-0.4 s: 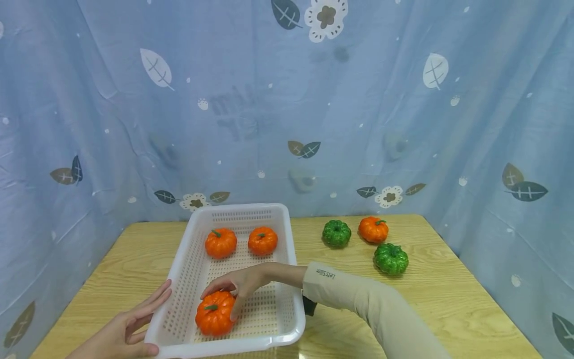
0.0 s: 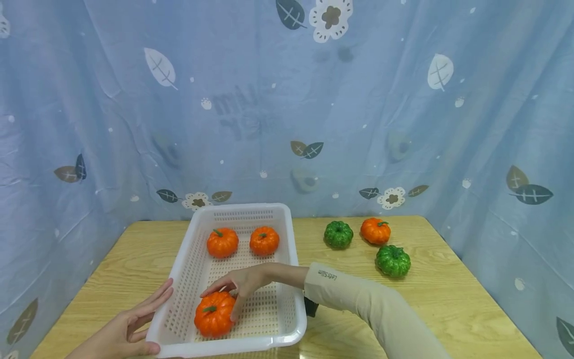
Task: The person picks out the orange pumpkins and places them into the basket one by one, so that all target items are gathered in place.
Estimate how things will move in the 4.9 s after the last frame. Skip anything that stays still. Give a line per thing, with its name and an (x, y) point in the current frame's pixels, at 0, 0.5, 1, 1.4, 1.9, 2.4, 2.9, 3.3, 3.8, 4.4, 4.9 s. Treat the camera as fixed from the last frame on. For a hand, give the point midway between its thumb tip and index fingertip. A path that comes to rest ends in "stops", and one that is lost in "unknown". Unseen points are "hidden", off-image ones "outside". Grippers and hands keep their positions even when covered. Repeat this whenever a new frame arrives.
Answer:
right hand: (216, 308) (215, 308) (215, 307) (215, 309) (214, 309) (213, 308) (214, 308) (216, 299) (247, 264) (355, 223) (386, 218)

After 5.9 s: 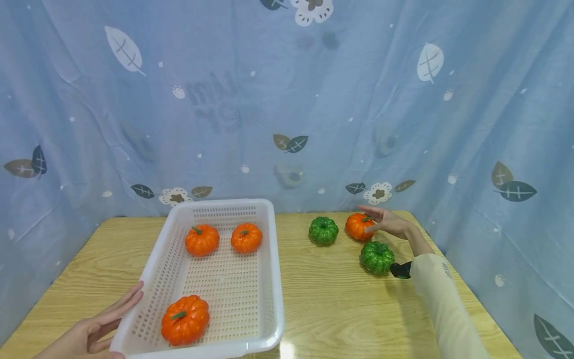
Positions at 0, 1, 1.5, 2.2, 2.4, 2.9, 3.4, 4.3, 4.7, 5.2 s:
orange pumpkin: (361, 226) (373, 222) (381, 225) (365, 236) (359, 239) (338, 251) (307, 269) (251, 281) (243, 281) (236, 278)
right hand: (365, 220) (372, 220) (376, 222) (361, 232) (353, 236) (333, 247) (304, 265) (247, 279) (239, 280) (233, 280)

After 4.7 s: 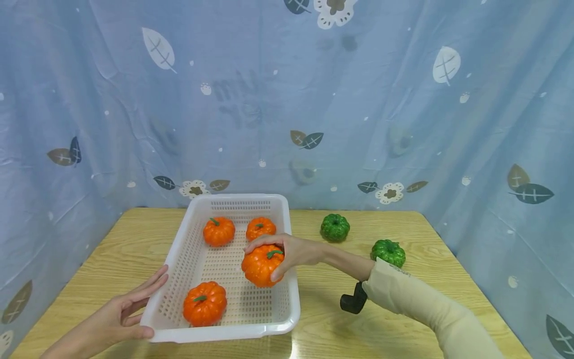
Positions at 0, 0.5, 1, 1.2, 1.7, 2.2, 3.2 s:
orange pumpkin: (264, 265) (256, 263) (255, 274) (254, 277) (254, 286) (257, 289) (258, 290)
right hand: (258, 267) (251, 267) (253, 280) (252, 285) (253, 294) (255, 295) (258, 298)

